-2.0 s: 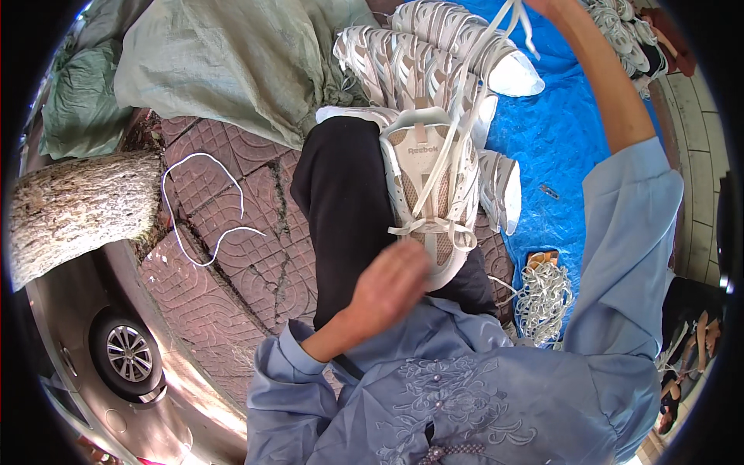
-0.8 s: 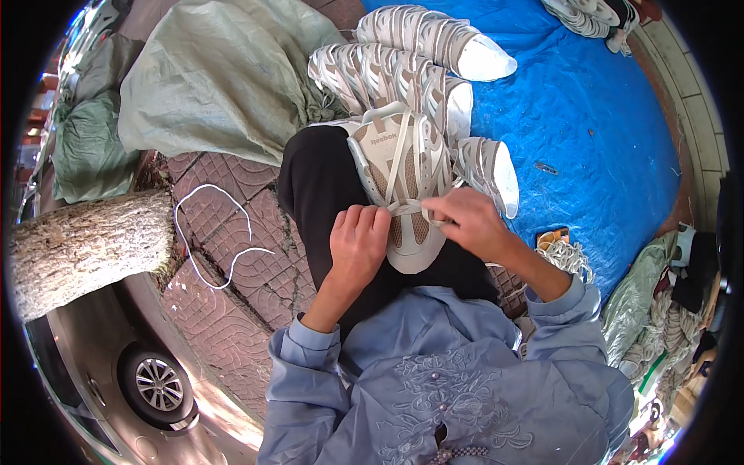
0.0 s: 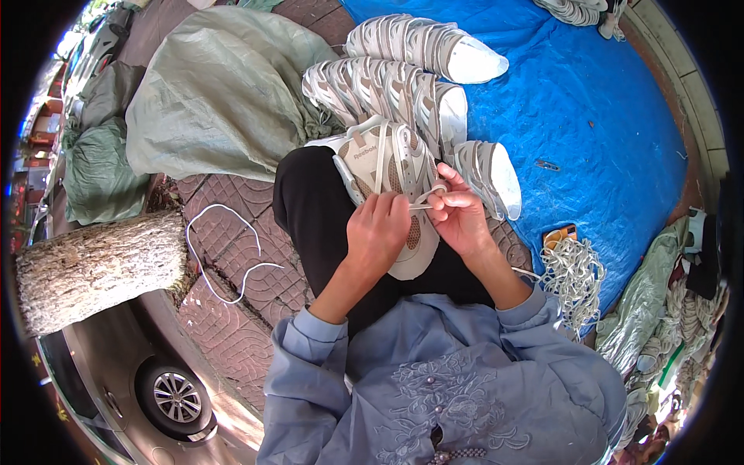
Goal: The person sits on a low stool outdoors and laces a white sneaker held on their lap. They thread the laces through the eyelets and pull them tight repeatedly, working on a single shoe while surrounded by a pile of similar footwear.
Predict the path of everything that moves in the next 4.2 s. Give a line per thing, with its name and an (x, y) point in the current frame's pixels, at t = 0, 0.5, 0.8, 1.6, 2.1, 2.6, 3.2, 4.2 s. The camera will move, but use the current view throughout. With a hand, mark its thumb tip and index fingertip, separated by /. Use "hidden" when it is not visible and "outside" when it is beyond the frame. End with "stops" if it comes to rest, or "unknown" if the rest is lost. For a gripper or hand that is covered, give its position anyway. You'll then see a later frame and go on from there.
flat off-white shoelace: (418, 203) (421, 210) (426, 202) (404, 211) (401, 212) (392, 212) (388, 212) (395, 204)
left hand: (401, 211)/(403, 204) (411, 211)/(418, 214) (425, 219)/(425, 225) (370, 227)/(371, 218) (362, 225)/(362, 223) (345, 233)/(345, 224) (374, 221)/(371, 216) (362, 171)/(360, 156)
right hand: (444, 196)/(440, 167) (439, 202)/(437, 179) (436, 201)/(436, 178) (442, 207)/(438, 203) (449, 214)/(437, 202) (447, 207)/(442, 196) (395, 191)/(396, 185) (390, 102)/(377, 90)

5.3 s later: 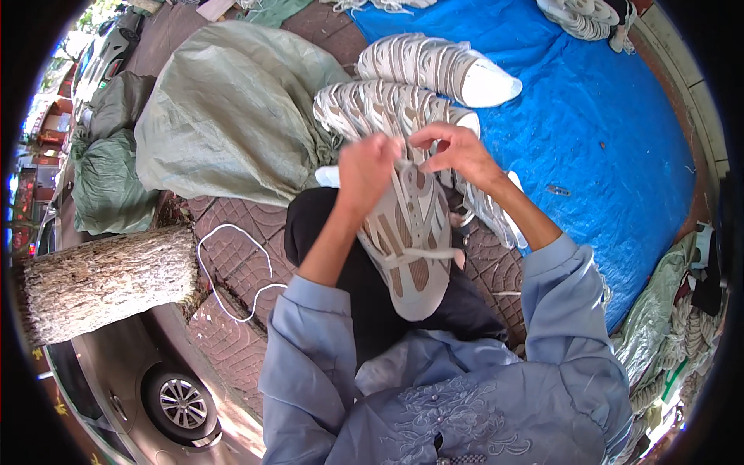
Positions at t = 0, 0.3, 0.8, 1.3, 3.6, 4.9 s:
white and beige sneaker upper: (406, 236) (398, 238) (400, 232) (401, 233) (395, 282) (419, 237)
flat off-white shoelace: (413, 238) (396, 218) (382, 205) (367, 194) (396, 285) (406, 245)
left hand: (396, 142)/(389, 152) (346, 89)/(356, 106) (260, 73)/(267, 78) (261, 83)/(270, 84) (137, 278)/(138, 267) (396, 246)/(393, 249)
right hand: (425, 175)/(408, 147) (431, 262)/(423, 240) (425, 242)/(423, 233) (358, 185)/(362, 168) (682, 121)/(672, 100) (410, 208)/(397, 197)

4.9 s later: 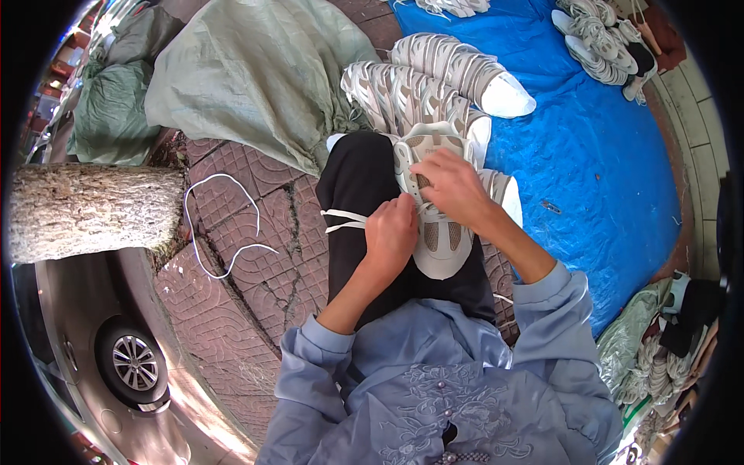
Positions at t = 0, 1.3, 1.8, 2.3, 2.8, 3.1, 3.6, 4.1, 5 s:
white and beige sneaker upper: (435, 203) (433, 199) (429, 200) (422, 199) (418, 197) (419, 200) stops
flat off-white shoelace: (421, 209) (416, 206) (416, 212) (412, 212) (407, 218) (410, 211) (414, 220) (431, 214) (434, 215)
left hand: (410, 209)/(407, 210) (405, 213)/(411, 191) (409, 215)/(408, 216) (402, 212)/(395, 216) (398, 206)/(388, 206) (401, 198)/(391, 200) (410, 155)/(410, 166) (428, 181)/(425, 179) (431, 199)/(432, 200)
right hand: (432, 174)/(423, 161) (430, 200)/(422, 190) (423, 207)/(420, 201) (425, 203)/(421, 197) (418, 213)/(415, 206) (420, 205)/(417, 203) (439, 201)/(430, 190) (448, 212)/(448, 209) (443, 214)/(447, 211)

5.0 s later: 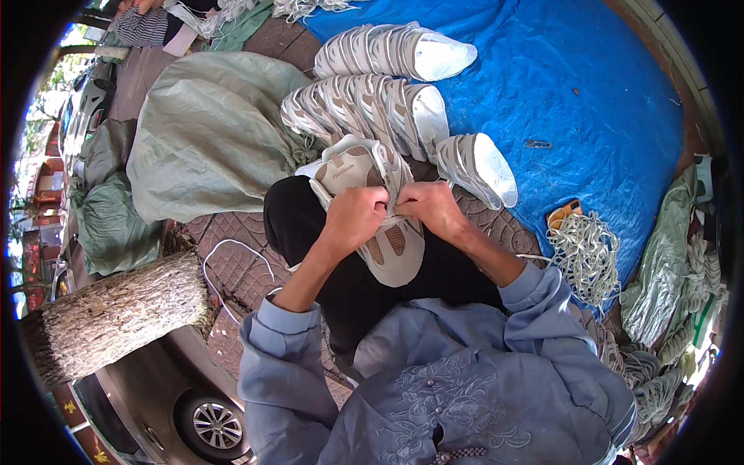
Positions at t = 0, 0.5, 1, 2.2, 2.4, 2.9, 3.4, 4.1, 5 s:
flat off-white shoelace: (391, 216) (370, 220) (353, 218) (371, 213) (366, 214) (380, 206) (372, 213) (367, 206) (366, 212)
left hand: (379, 205)/(383, 203) (316, 184)/(315, 180) (188, 150)/(186, 150) (356, 228)/(354, 222) (350, 227)/(351, 223) (344, 212)/(343, 200) (343, 207)/(339, 203) (313, 222)/(311, 213) (226, 244)/(226, 234)
right hand: (400, 212)/(403, 207) (398, 207)/(387, 180) (366, 173)/(365, 173) (388, 190)/(377, 190) (378, 190)/(375, 190) (450, 133)/(445, 129) (405, 198)/(400, 194) (403, 191)/(414, 195) (400, 198)/(394, 188)

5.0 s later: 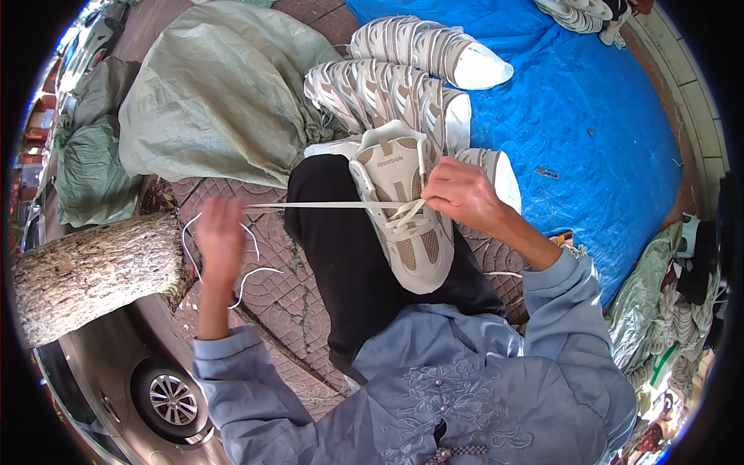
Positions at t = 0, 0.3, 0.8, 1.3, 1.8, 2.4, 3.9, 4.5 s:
white and beige sneaker upper: (403, 207) (404, 208) (406, 207) (405, 207) (404, 202) (403, 201) (384, 205) (402, 205)
flat off-white shoelace: (402, 210) (405, 216) (406, 216) (407, 210) (395, 199) (400, 203) (386, 210) (382, 223)
left hand: (228, 217)/(232, 205) (237, 214)/(241, 206) (215, 163)/(222, 150) (90, 231)/(95, 224) (84, 317)/(87, 313) (88, 346)/(89, 342) (161, 271)/(166, 262) (368, 218)/(367, 217)
right hand: (436, 203)/(434, 192) (452, 208)/(448, 188) (459, 233)/(456, 227) (646, 171)/(653, 184) (487, 250)/(478, 226) (525, 163)/(513, 150) (669, 83)/(661, 63) (400, 223)/(396, 221)

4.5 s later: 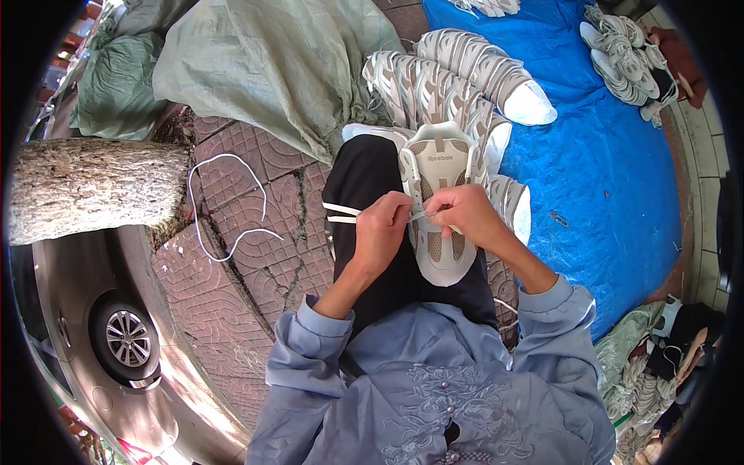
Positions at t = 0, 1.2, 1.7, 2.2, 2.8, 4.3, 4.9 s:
flat off-white shoelace: (418, 215) (444, 214) (444, 217) (428, 210) (434, 199) (444, 200) (442, 202)
left hand: (406, 207)/(406, 205) (438, 196)/(435, 194) (442, 197)/(440, 197) (342, 139)/(344, 136) (176, 158)/(178, 157) (414, 191)/(425, 175) (413, 190)/(414, 182)
right hand: (435, 220)/(432, 217) (466, 213)/(465, 209) (460, 211)/(461, 209) (446, 217)/(447, 201) (610, 119)/(603, 116) (515, 160)/(511, 149) (472, 214)/(465, 205)

